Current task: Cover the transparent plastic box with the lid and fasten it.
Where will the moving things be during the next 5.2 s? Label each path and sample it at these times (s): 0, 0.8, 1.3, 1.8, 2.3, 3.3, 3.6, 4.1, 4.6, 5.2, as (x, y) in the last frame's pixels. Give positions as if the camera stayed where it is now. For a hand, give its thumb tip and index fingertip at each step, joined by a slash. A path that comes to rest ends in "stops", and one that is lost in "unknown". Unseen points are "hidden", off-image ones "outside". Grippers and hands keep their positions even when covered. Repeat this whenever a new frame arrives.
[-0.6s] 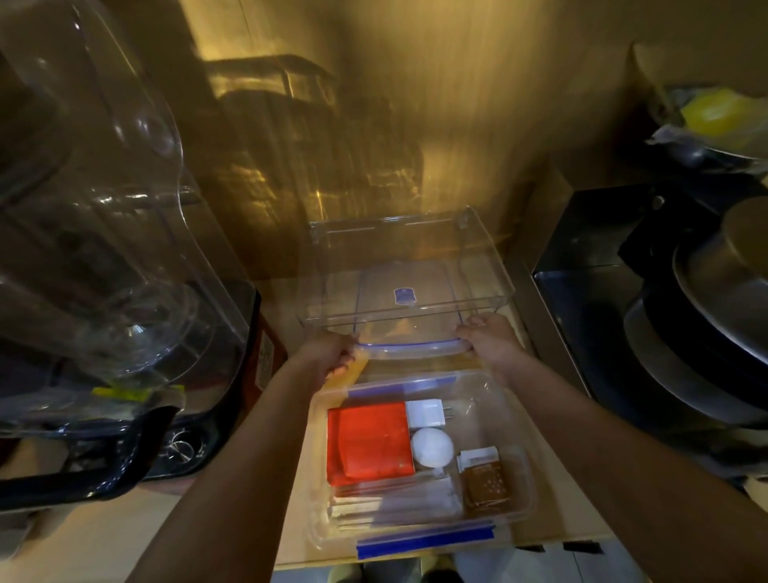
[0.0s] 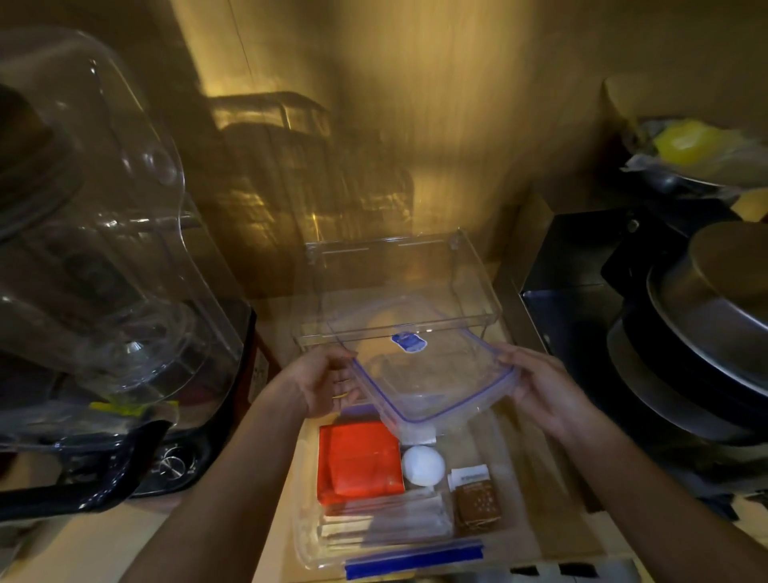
clear plastic lid with blue seal and label: (420, 358) (403, 453) (404, 463) (408, 413) (409, 419) (412, 438) stops
clear plastic box with blue latches and contents: (406, 487) (406, 487) (407, 483) (410, 431) (411, 435) (414, 451) stops
left hand: (357, 359)/(360, 366) (309, 465)/(283, 505) (318, 465)/(317, 448) (324, 410)/(322, 405) (329, 420)/(287, 398) (387, 432)/(359, 383) (387, 429)/(357, 381) (409, 468)/(396, 421) (393, 540)/(437, 474) (443, 524)/(462, 476)
right hand: (499, 360)/(483, 348) (461, 409)/(469, 362) (468, 429)/(475, 387) (467, 382)/(471, 349) (470, 389)/(484, 354) (418, 371)/(432, 366) (425, 376)/(423, 367) (387, 378)/(392, 356) stops

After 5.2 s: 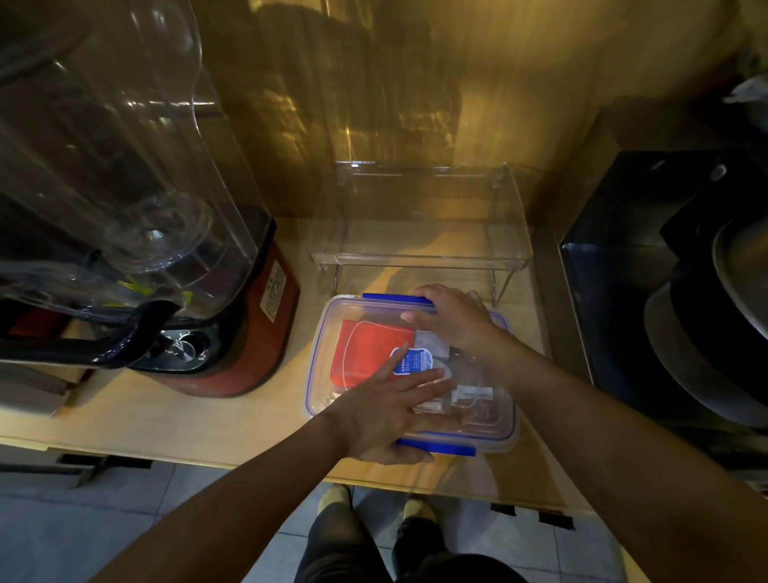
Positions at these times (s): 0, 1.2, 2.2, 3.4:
clear plastic lid with blue seal and label: (412, 368) (411, 363) (423, 315) (421, 167)
clear plastic box with blue latches and contents: (412, 380) (411, 375) (422, 334) (422, 194)
left hand: (428, 449)/(455, 412) (395, 363)/(393, 325) (321, 332)/(336, 308) (346, 143)/(331, 151)
right hand: (402, 309)/(412, 292) (429, 304)/(437, 294) (514, 282)/(510, 280) (489, 142)/(489, 169)

